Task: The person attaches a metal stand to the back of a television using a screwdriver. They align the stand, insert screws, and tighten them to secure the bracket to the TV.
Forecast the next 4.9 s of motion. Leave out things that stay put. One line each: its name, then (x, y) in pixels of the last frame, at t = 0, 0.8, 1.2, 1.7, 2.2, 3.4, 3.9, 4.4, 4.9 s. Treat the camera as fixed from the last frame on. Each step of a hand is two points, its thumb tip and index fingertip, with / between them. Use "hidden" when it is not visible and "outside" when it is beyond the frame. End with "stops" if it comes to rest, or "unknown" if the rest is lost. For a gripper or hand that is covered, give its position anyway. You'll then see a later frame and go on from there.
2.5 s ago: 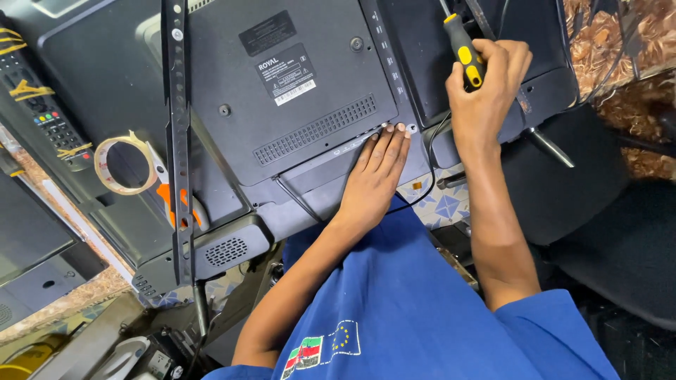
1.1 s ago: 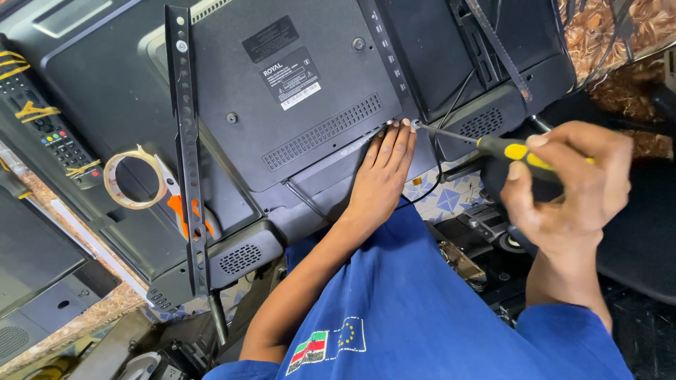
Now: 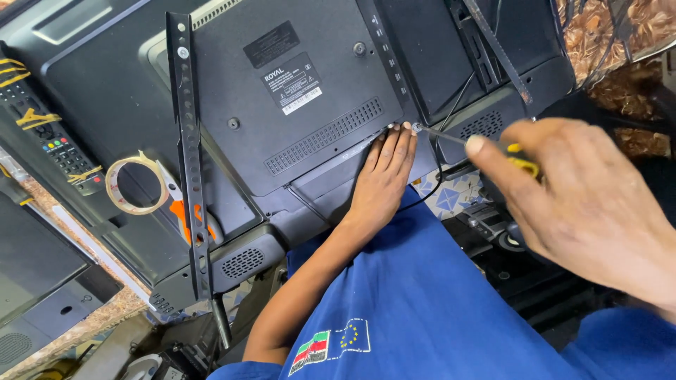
yellow and black screwdriver: (496, 152) (497, 143) (494, 145) (508, 146) (504, 131) outside outside outside outside
left hand: (397, 165)/(414, 133) (395, 168)/(417, 132) (397, 168)/(416, 132) (397, 168)/(416, 132) (396, 169)/(417, 132) (281, 30)/outside (288, 34)/outside (275, 32)/outside (313, 27)/outside
right hand: (503, 175)/(486, 135) (513, 163)/(517, 125) (484, 159)/(518, 120) (517, 178)/(492, 125) (514, 138)/(528, 114) outside outside outside outside

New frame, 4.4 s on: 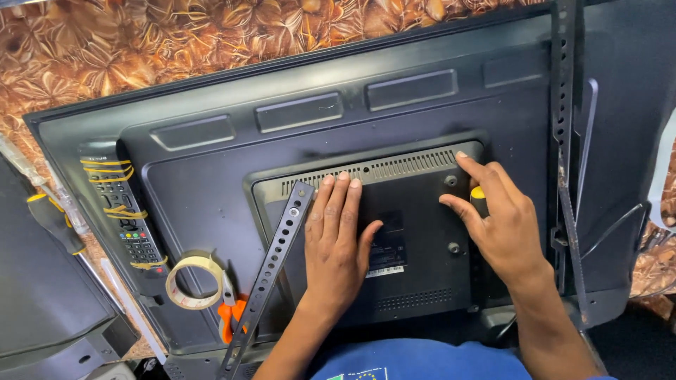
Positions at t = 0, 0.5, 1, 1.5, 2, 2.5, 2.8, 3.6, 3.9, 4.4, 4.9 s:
yellow and black screwdriver: (478, 199) (494, 196) (535, 260) (590, 346) outside outside outside outside outside outside outside
left hand: (381, 221)/(360, 183) (417, 225)/(398, 172) (424, 226)/(404, 172) (426, 229)/(409, 177) (441, 276)/(467, 260) (441, 323)/(478, 323) (428, 321)/(476, 322) (427, 318)/(473, 318) (421, 317)/(474, 320) (416, 317)/(473, 319) (428, 324)/(473, 324)
right hand: (445, 198)/(459, 157) (465, 196)/(488, 159) (486, 275)/(473, 240) (488, 274)/(476, 239) outside outside outside outside outside outside outside

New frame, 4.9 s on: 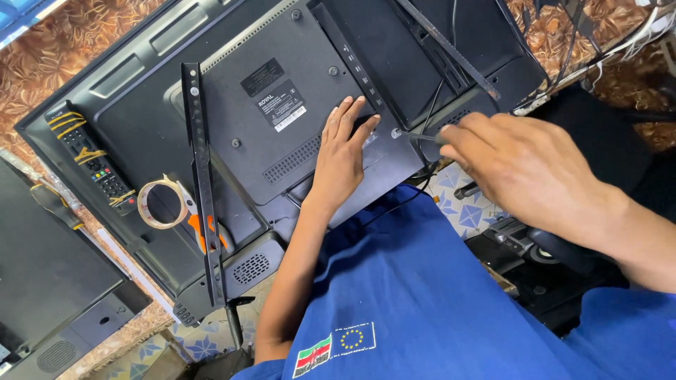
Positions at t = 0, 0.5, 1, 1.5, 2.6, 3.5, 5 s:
yellow and black screwdriver: (439, 140) (444, 130) (453, 119) (456, 110) (442, 84) (417, 51) (417, 51)
black vented TV back cover: (281, 107) (281, 107) (281, 107) (281, 107) (283, 108) (275, 123) (285, 123)
left hand: (351, 148)/(377, 120) (425, 133)/(417, 145) (437, 138)/(432, 119) (431, 131)/(433, 114) (349, 51)/(355, 49) (339, 60)/(342, 42) unknown
right hand: (456, 149)/(454, 142) (478, 136)/(442, 138) (465, 128)/(442, 113) (476, 132)/(444, 109) (451, 107)/(468, 106) (386, 116)/(382, 86) (372, 124)/(377, 109)

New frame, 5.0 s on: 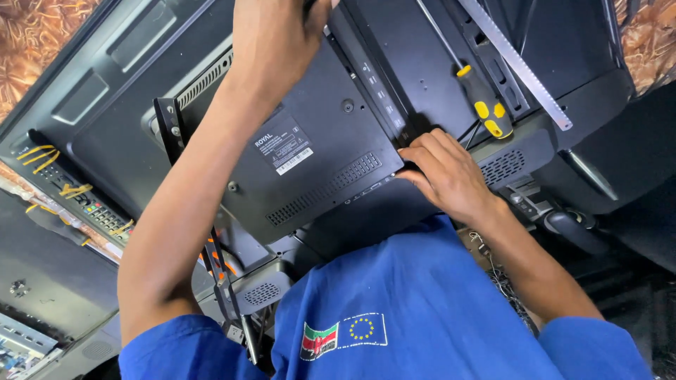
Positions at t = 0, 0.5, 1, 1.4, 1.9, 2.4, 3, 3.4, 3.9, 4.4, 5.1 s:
black vented TV back cover: (290, 142) (288, 142) (289, 143) (287, 141) (284, 141) (278, 164) (278, 192) (277, 197) (266, 204) (271, 199) (283, 146)
right hand: (395, 175)/(402, 155) (400, 171)/(403, 158) (395, 172)/(399, 160) (393, 172)/(398, 160) (390, 172)/(398, 157) (390, 178)/(403, 160) (393, 178)/(401, 166) (389, 183)/(404, 167) (390, 184)/(401, 168) (392, 183)/(404, 173) (400, 168)/(392, 142)

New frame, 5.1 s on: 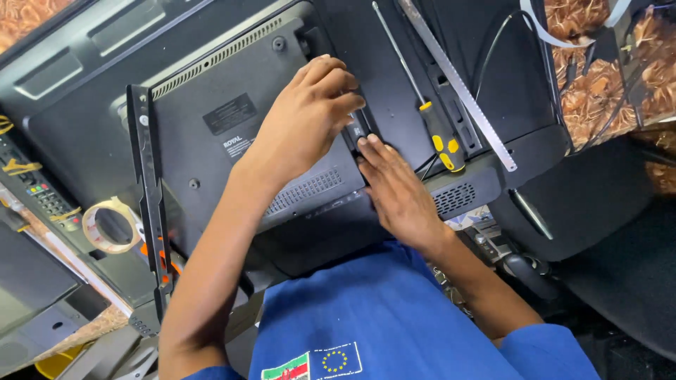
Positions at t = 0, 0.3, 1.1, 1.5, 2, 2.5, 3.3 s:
black vented TV back cover: (248, 142) (249, 130) (264, 111) (271, 88) (279, 94) (288, 82) (308, 61)
left hand: (351, 117)/(357, 106) (354, 130)/(362, 106) (347, 134)/(355, 103) (352, 140)/(351, 116) (339, 137)/(329, 116) (342, 114)/(338, 100) (356, 84)/(353, 85)
right hand: (363, 184)/(358, 159) (374, 171)/(358, 158) (379, 165)/(374, 154) (373, 168)/(381, 144) (366, 177)/(379, 146) (373, 165)/(383, 134) (394, 156)/(383, 135)

